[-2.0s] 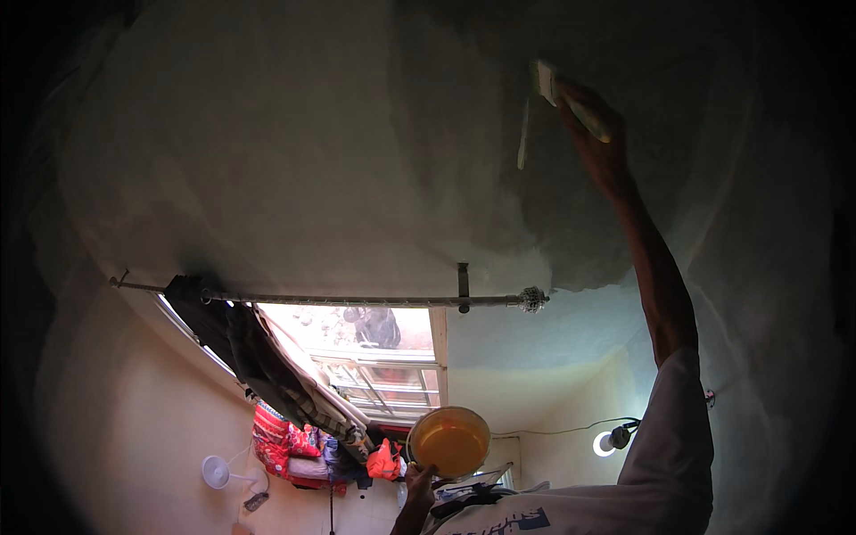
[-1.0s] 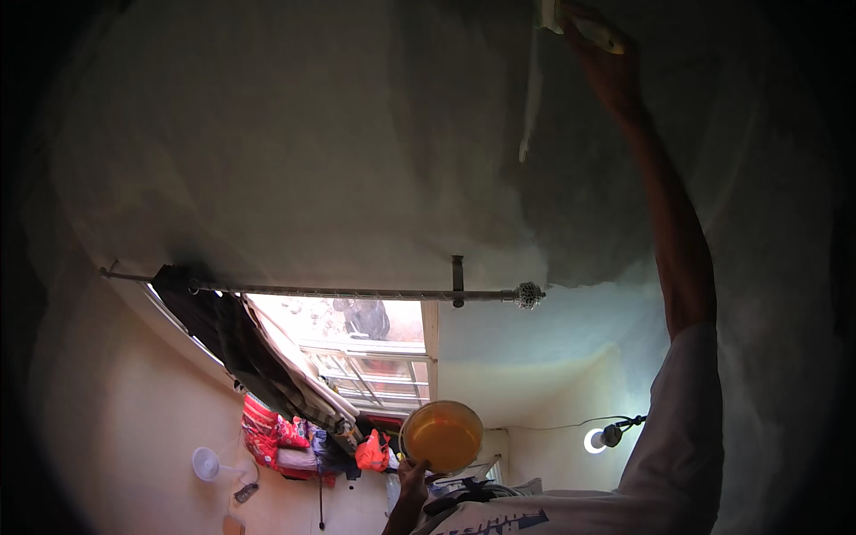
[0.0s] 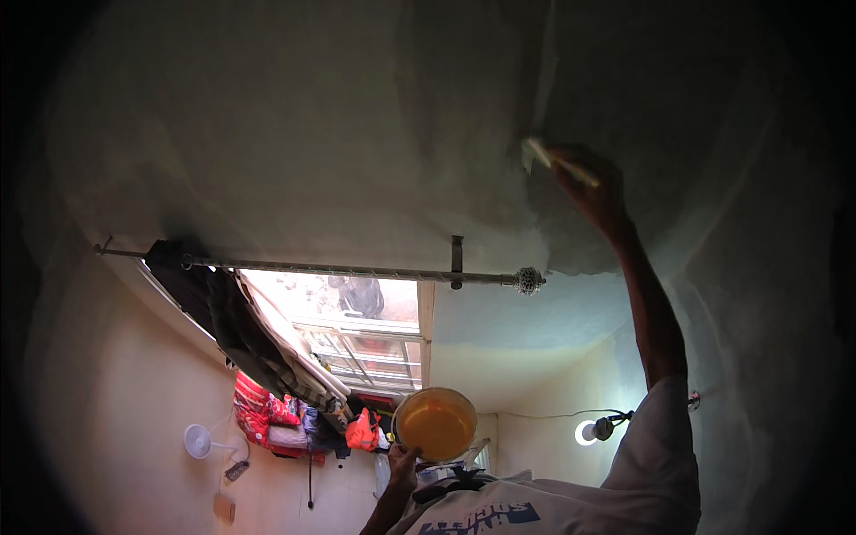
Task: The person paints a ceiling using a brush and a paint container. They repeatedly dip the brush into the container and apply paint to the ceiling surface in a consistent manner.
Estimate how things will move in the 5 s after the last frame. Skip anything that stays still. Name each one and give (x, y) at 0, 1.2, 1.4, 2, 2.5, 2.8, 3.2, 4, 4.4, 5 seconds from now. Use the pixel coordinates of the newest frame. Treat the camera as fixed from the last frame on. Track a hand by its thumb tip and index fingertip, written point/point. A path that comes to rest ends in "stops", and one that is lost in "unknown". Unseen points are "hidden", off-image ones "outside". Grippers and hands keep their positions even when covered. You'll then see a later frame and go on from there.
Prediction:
paint brush with pale handle: (552, 160) (533, 124) (519, 195) (545, 43) (527, 109) (524, 73) (526, 19) (531, 88) (532, 124) (535, 44)
right hand: (560, 166)/(557, 151) (542, 138)/(528, 117) (525, 211)/(509, 192) (551, 52)/(544, 36) (538, 126)/(515, 108) (528, 81)/(520, 64) (534, 39)/(521, 15) outside (541, 140)/(524, 119) (543, 67)/(525, 44)

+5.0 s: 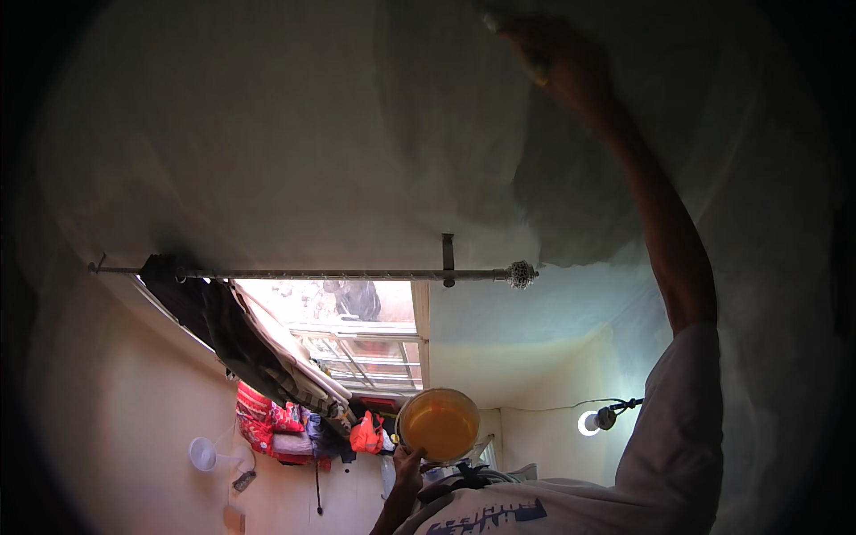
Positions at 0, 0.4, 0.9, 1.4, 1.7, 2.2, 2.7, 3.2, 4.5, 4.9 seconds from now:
paint brush with pale handle: (511, 39) (499, 209) (512, 224) (519, 241) (518, 246) (538, 202) (540, 197) (525, 238) (532, 235) (532, 231)
right hand: (521, 61)/(502, 39) (503, 229)/(489, 216) (520, 237)/(509, 228) (523, 256)/(516, 246) (528, 259)/(520, 254) (540, 223)/(534, 210) (546, 209)/(539, 198) (529, 258)/(519, 245) (537, 248)/(534, 242) (536, 252)/(527, 240)

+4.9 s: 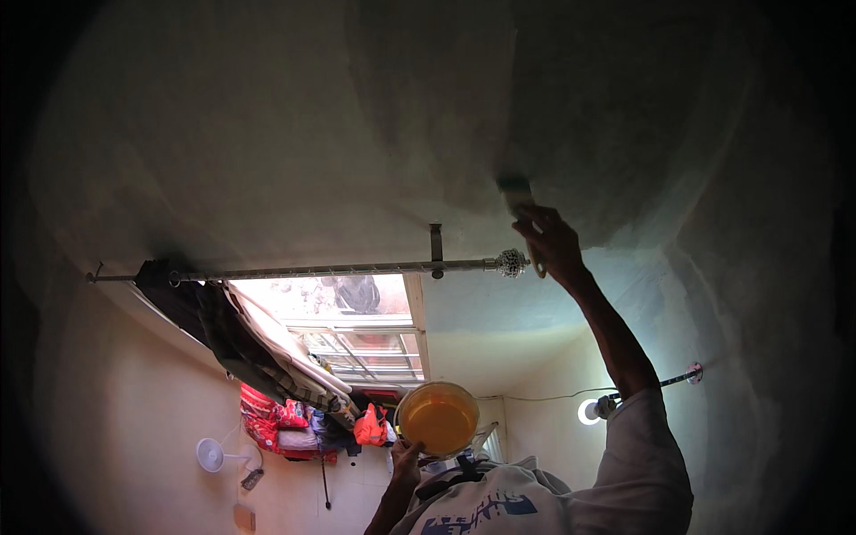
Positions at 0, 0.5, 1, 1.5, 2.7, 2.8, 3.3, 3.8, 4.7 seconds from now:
paint brush with pale handle: (523, 217) (523, 204) (519, 193) (511, 168) (512, 198) (514, 140) (480, 371) (470, 407) (478, 399)
small orange paint bucket: (437, 419) (437, 417) (438, 416) (439, 418) (439, 418) (438, 419) (446, 411) (457, 412) (459, 404)
left hand: (422, 442)/(416, 442) (420, 441)/(418, 434) (423, 439)/(416, 439) (424, 442)/(422, 437) (424, 442)/(420, 437) (424, 440)/(418, 436) (429, 432)/(421, 431) (440, 432)/(432, 429) (442, 432)/(436, 424)
right hand: (528, 239)/(518, 226) (524, 218)/(521, 208) (521, 214)/(509, 201) (512, 182)/(507, 170) (513, 211)/(507, 203) (528, 158)/(519, 148) (482, 372)/(481, 366) (461, 405)/(468, 410) (475, 403)/(477, 394)

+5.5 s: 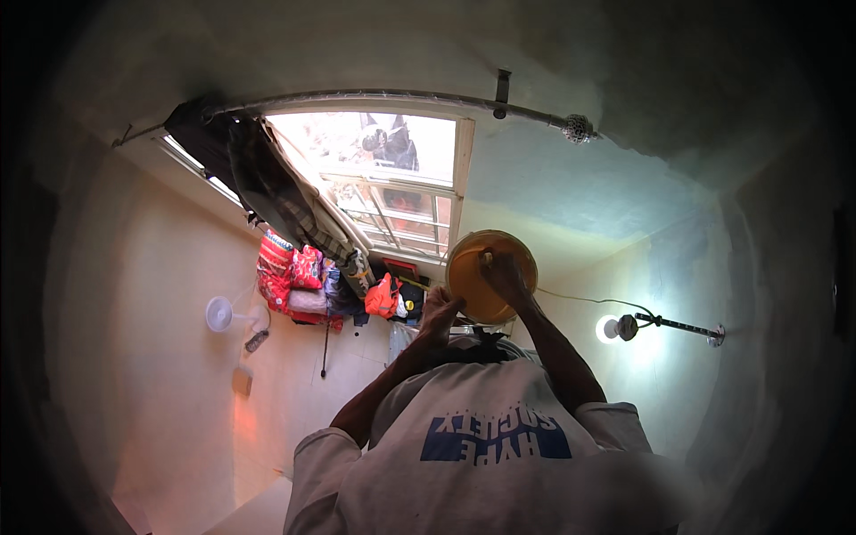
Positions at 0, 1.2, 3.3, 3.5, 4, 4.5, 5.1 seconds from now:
paint brush with pale handle: (488, 262) (502, 269) hidden hidden (655, 9) (642, 56) (642, 46)
small orange paint bucket: (491, 277) (481, 276) (464, 282) (464, 283) (464, 285) stops
left hand: (464, 296)/(452, 296) (454, 297)/(445, 293) (443, 308)/(431, 305) (445, 307)/(433, 305) (445, 310)/(433, 306) (445, 308)/(437, 304) (449, 308)/(448, 304)
right hand: (479, 261)/(485, 260) (496, 272)/(498, 266) unknown

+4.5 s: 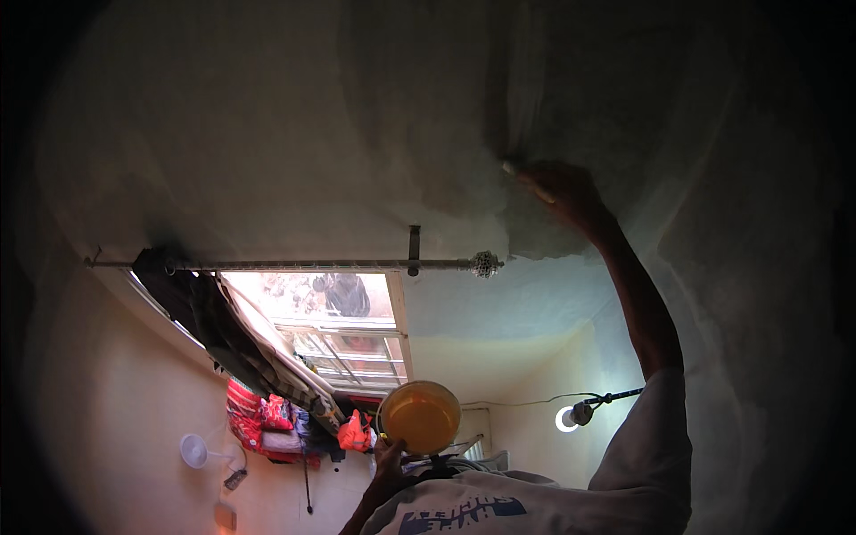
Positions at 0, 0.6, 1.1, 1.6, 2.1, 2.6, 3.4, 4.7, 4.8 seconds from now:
paint brush with pale handle: (524, 181) (524, 170) (517, 231) (529, 208) (521, 243) (515, 245) (510, 248) (504, 154) (505, 128)
right hand: (534, 186)/(521, 171) (535, 183)/(520, 165) (522, 242)/(515, 229) (530, 219)/(526, 205) (524, 251)/(520, 241) (519, 261)/(514, 247) (514, 261)/(509, 248) (510, 160)/(503, 147) (511, 134)/(503, 120)

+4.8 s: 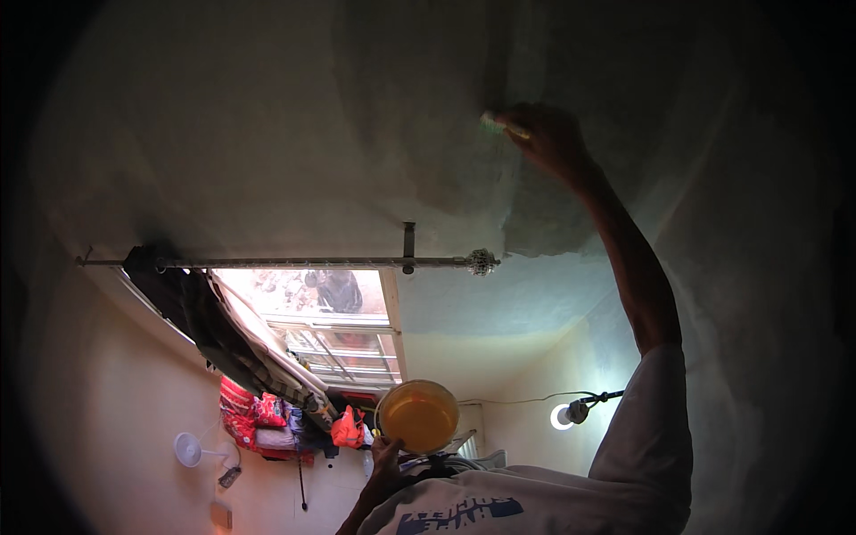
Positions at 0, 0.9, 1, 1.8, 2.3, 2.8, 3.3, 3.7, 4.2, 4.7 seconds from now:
paint brush with pale handle: (502, 124) (507, 147) (516, 98) (516, 188) (555, 17) (507, 219) (528, 133) (498, 228) (504, 178) (504, 121)
right hand: (507, 131)/(500, 116) (514, 154)/(504, 141) (523, 106)/(517, 90) (522, 200)/(516, 184) (553, 23)/(547, 7) (514, 240)/(504, 224) (532, 146)/(524, 126) (504, 248)/(491, 233) (507, 189)/(501, 173) (510, 147)/(490, 122)

